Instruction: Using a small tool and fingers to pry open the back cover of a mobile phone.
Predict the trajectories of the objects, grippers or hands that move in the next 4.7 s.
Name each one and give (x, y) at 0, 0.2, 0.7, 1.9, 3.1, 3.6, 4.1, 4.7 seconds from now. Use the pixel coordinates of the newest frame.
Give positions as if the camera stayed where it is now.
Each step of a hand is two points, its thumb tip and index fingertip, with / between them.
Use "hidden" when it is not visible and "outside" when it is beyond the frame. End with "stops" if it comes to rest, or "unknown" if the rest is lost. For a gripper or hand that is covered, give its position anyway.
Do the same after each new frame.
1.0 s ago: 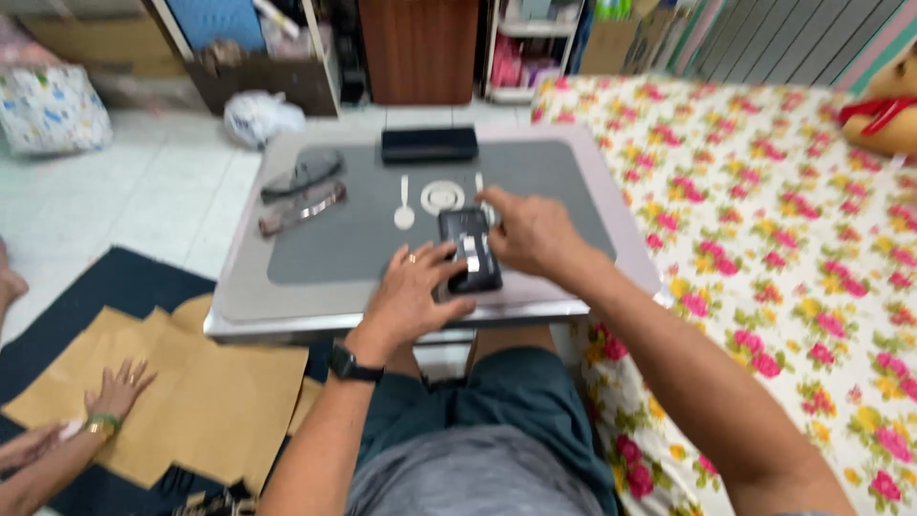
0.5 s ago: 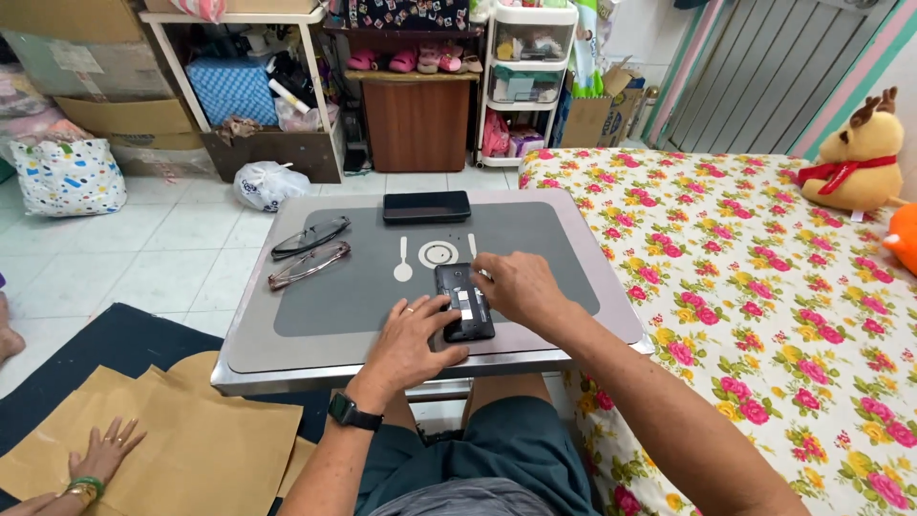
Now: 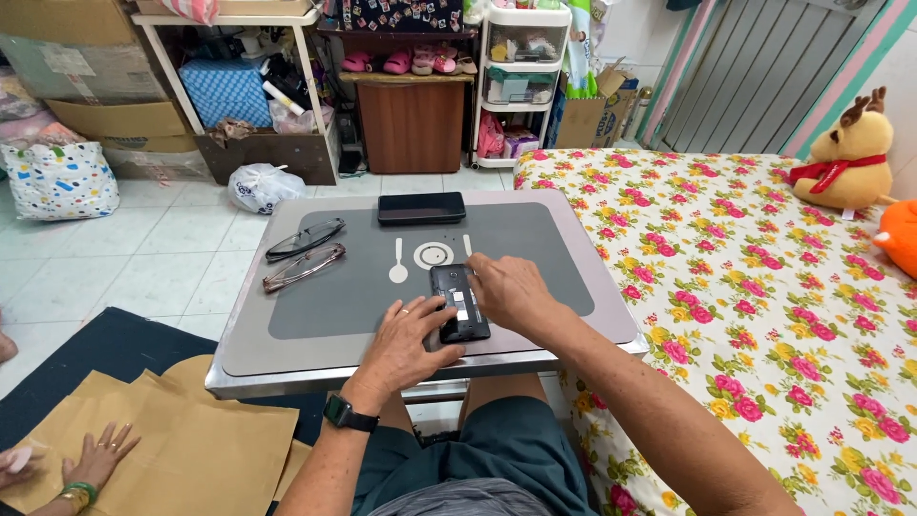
right hand: (474, 277)/(474, 272) (483, 273)/(478, 264) (478, 287)/(462, 269) (478, 288)/(462, 272) (478, 285)/(461, 266) (477, 279)/(465, 268) (476, 277)/(464, 260) (475, 275)/(463, 255)

